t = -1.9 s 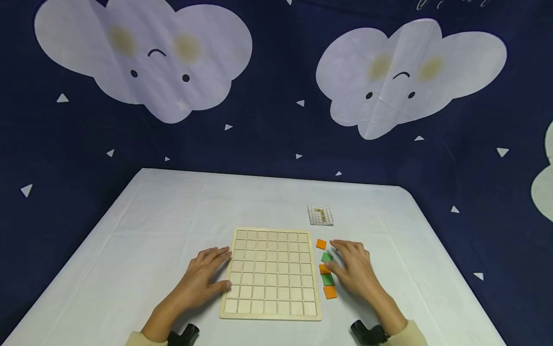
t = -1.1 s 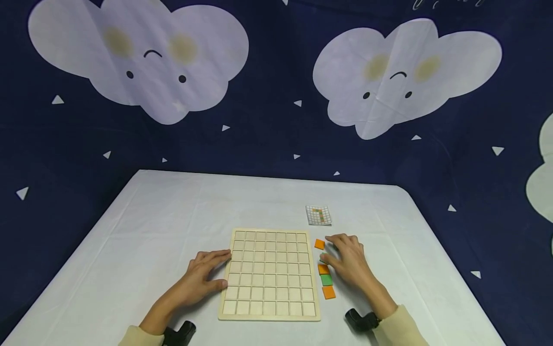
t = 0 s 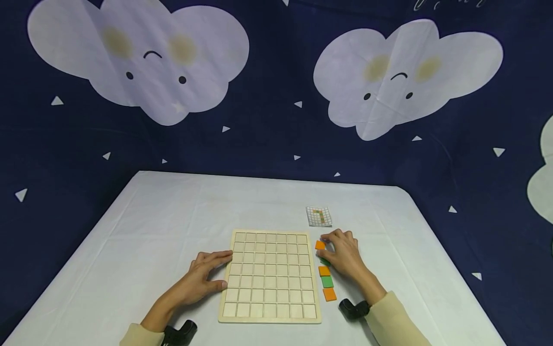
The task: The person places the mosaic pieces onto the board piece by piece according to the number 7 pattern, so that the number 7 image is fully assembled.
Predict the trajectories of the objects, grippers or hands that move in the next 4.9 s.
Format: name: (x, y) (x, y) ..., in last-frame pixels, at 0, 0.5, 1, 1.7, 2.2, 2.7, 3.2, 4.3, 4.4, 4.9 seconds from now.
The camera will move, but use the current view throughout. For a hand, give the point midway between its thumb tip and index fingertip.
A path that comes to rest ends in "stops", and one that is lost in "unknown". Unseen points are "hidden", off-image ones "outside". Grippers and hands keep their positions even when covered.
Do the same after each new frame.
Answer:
orange square mosaic tile: (321, 245) (320, 245) (321, 246) (317, 244) (302, 244) (286, 247) (273, 248) (261, 247) stops
right hand: (321, 245) (322, 247) (322, 246) (318, 245) (304, 246) (288, 248) (275, 248) (262, 247) stops

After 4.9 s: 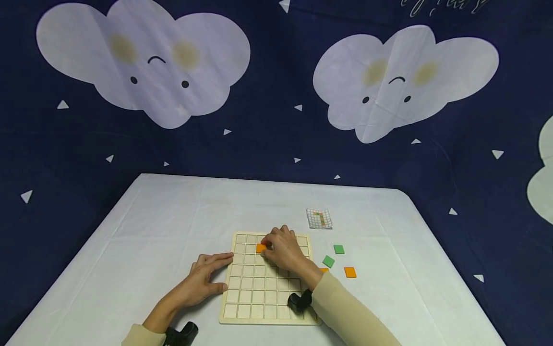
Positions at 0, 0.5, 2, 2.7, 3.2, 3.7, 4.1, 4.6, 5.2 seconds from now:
right hand: (261, 249) (262, 249) (302, 245) (321, 246) (329, 248) (337, 249) stops

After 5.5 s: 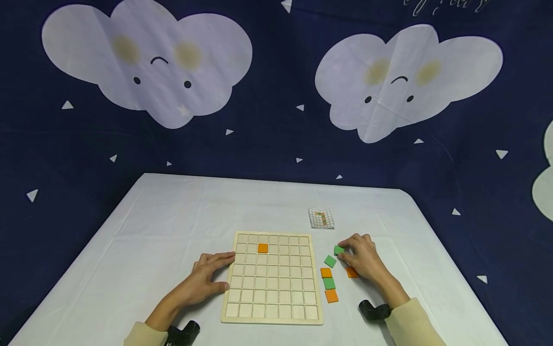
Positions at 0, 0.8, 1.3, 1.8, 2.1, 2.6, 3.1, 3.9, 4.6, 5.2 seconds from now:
green square mosaic tile: (339, 250) (320, 247) (305, 246) (290, 245) (284, 245) (277, 245) (274, 247) stops
right hand: (340, 251) (321, 249) (306, 248) (289, 247) (283, 247) (277, 247) (273, 248) (272, 250) (274, 249) (282, 248)

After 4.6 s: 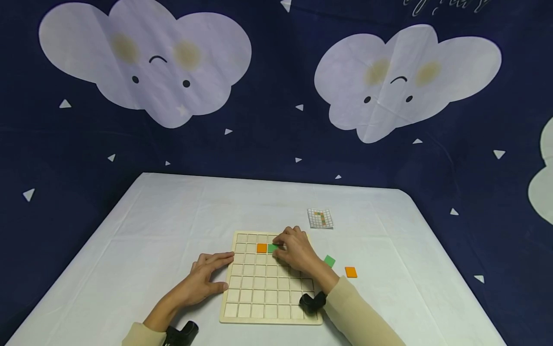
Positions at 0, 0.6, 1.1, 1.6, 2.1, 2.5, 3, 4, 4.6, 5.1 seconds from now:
right hand: (273, 249) (281, 248) (296, 248) (311, 252) (322, 256) (330, 261) (338, 266) (350, 273) stops

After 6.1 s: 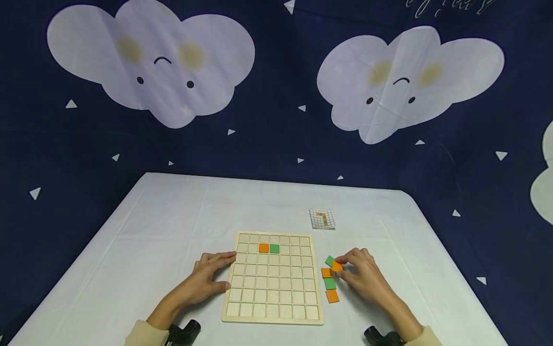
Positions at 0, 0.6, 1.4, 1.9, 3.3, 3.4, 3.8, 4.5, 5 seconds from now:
orange square mosaic tile: (336, 266) (320, 263) (296, 252) (290, 249) (285, 249) stops
right hand: (338, 268) (321, 266) (297, 255) (290, 251) (285, 249) (285, 249) (285, 249) (294, 249) (305, 250)

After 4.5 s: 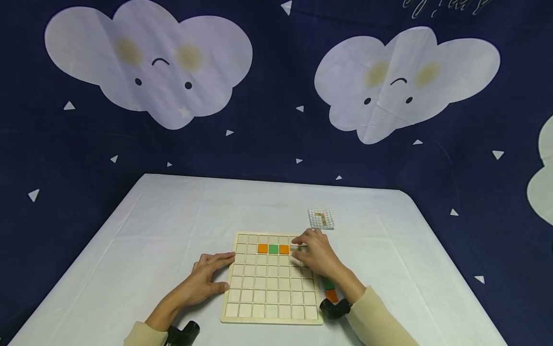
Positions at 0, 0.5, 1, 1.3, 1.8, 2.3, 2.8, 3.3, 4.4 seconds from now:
right hand: (293, 250) (304, 251) (314, 254) (320, 257) (329, 268) (334, 273) (336, 266) (333, 264) (332, 262)

